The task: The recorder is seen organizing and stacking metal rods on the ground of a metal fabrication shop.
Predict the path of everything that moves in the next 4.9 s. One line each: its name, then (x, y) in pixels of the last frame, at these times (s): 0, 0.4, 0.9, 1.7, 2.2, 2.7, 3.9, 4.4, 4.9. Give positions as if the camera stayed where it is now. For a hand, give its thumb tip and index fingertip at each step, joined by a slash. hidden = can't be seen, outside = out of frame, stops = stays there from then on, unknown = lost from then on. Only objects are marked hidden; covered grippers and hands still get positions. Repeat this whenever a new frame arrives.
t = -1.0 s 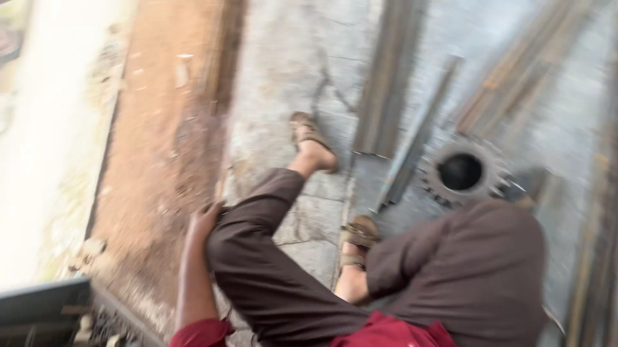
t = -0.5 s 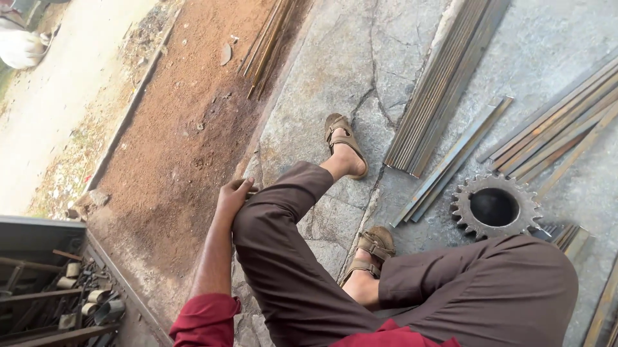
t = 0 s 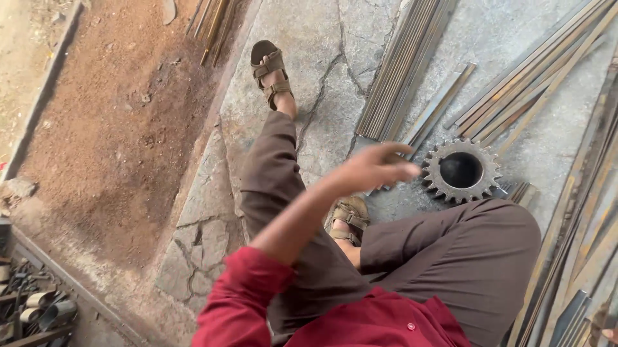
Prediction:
bundle of flat metal bars: hidden (489, 153) (348, 149) (335, 118) (332, 118) (328, 119) (342, 116) (352, 116) (350, 118)
dark flat metal bar: hidden hidden hidden hidden hidden (410, 97) (361, 93) hidden hidden
left hand: (414, 170)/(405, 146) (539, 163)/(502, 138) (361, 158)/(338, 129) (352, 121)/(335, 81) (353, 124)/(342, 92) (348, 112)/(342, 98) (361, 108)/(346, 79) (366, 117)/(348, 74) (369, 108)/(334, 102)

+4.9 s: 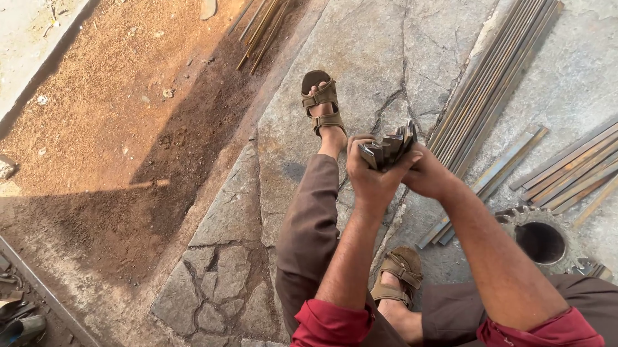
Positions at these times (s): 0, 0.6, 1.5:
bundle of flat metal bars: (385, 157) (374, 162) (372, 169)
left hand: (414, 153)/(377, 141) (401, 164)/(393, 141) (389, 161)/(382, 149)
right hand: (383, 171)/(379, 159) (383, 182)/(377, 166) (473, 284)/(463, 290)

